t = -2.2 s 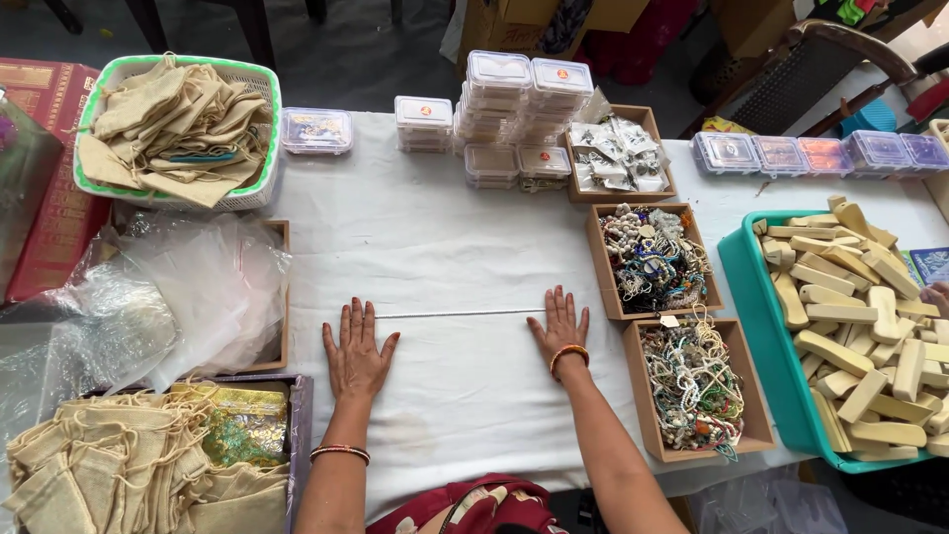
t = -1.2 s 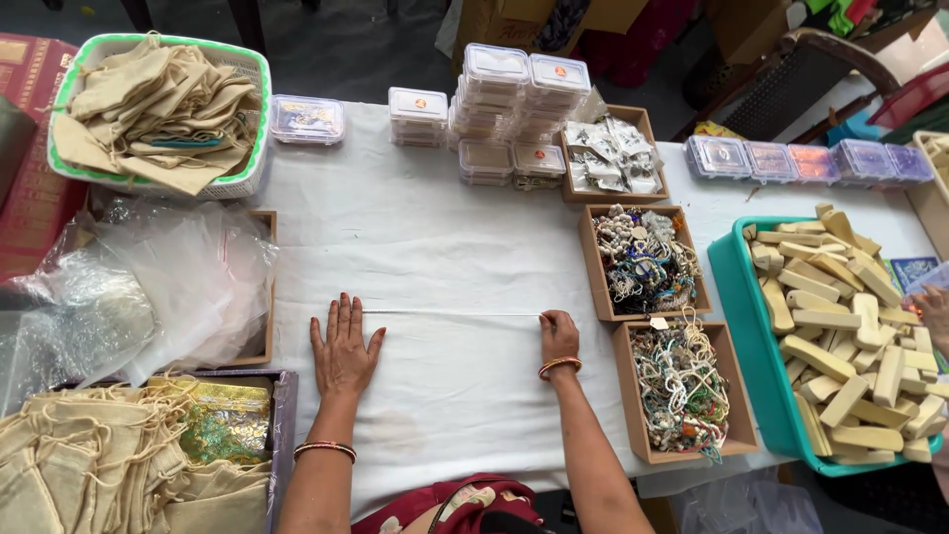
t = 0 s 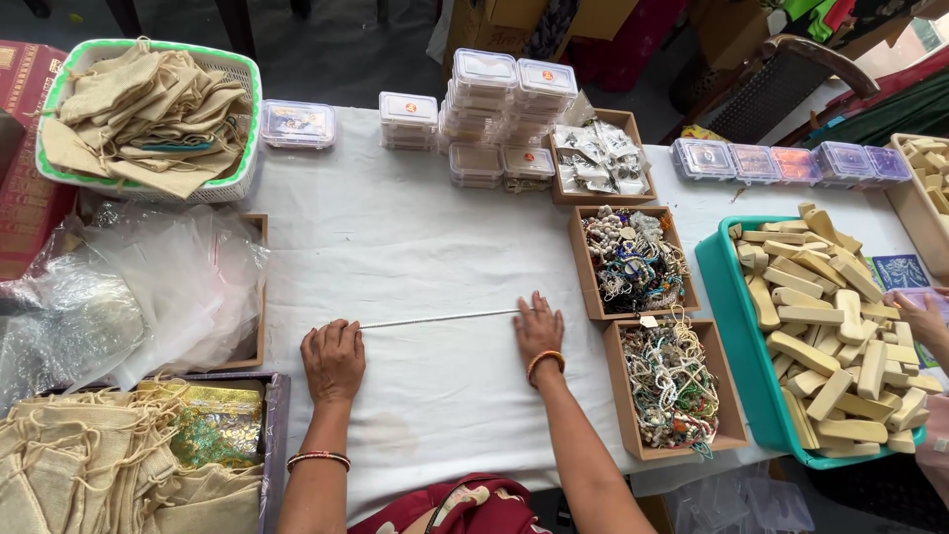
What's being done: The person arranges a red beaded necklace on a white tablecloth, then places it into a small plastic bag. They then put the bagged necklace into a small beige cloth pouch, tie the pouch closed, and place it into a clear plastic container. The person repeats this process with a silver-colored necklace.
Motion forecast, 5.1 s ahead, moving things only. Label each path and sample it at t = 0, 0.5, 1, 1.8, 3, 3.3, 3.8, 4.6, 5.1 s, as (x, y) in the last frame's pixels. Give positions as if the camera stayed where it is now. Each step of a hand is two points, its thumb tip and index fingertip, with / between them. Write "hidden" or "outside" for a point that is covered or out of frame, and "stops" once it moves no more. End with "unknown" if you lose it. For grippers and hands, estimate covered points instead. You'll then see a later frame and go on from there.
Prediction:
white beaded necklace: (439, 317) (443, 323) (456, 331) (448, 377) (408, 331) (426, 325) (428, 315) stops
left hand: (359, 334)/(352, 325) (345, 327)/(341, 322) (415, 340)/(408, 334) (448, 355)/(448, 344) (326, 334)/(324, 326) (320, 330)/(323, 327) (350, 330)/(331, 307) (451, 318)/(415, 284) (380, 321)/(348, 293)
right hand: (511, 320)/(516, 300) (541, 317)/(543, 316) (499, 325)/(497, 321) (470, 351)/(473, 338) (489, 344)/(478, 329) (513, 327)/(517, 323) (399, 357)/(419, 311) (529, 315)/(532, 312) (532, 316)/(533, 315)

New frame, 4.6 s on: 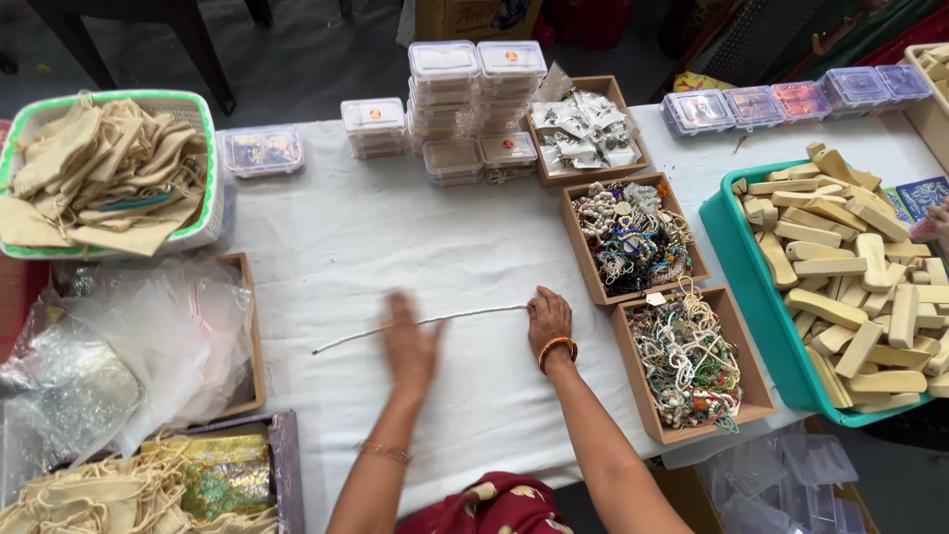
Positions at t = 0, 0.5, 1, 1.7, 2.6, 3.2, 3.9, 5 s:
white beaded necklace: (424, 320) (430, 325) (423, 326) (430, 324) (476, 348) (457, 338) (445, 336) (449, 332)
left hand: (447, 323)/(405, 294) (376, 337)/(340, 314) (482, 349)/(463, 309) (327, 354)/(323, 351) (465, 341)/(468, 334) (407, 355)/(403, 343) (405, 360)/(404, 353) (400, 355)/(401, 353)
right hand: (529, 306)/(531, 302) (532, 306)/(533, 305) (530, 304)/(533, 302) (531, 304)/(532, 302) (471, 353)/(468, 338) (499, 353)/(494, 344) (444, 358)/(447, 323) (454, 351)/(472, 310)

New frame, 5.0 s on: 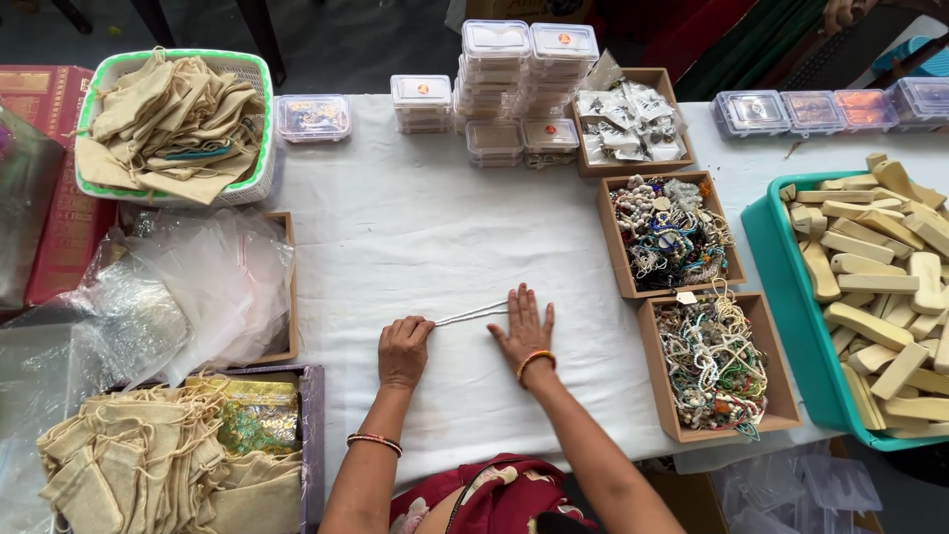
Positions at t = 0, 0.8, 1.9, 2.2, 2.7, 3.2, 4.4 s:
left hand: (428, 328)/(430, 326) (428, 327)/(429, 323) (430, 327)/(425, 324) (430, 327)/(424, 327) (428, 326)/(422, 325) (428, 324)/(422, 321) (408, 321)/(391, 294)
right hand: (481, 331)/(502, 293) (440, 340)/(453, 296) (443, 349)/(459, 304) (504, 320)/(532, 287) (488, 326)/(508, 289) (468, 343)/(475, 337) (515, 319)/(539, 286)

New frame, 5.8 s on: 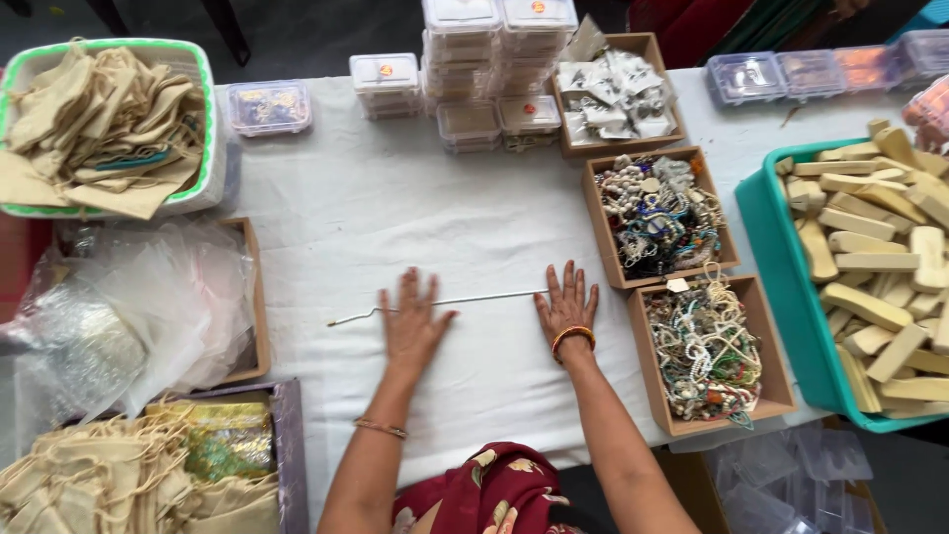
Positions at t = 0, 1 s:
white beaded necklace: (452, 301) (428, 302)
left hand: (453, 314)/(430, 274) (341, 313)/(305, 291)
right hand: (535, 295)/(550, 265) (427, 327)/(439, 282)

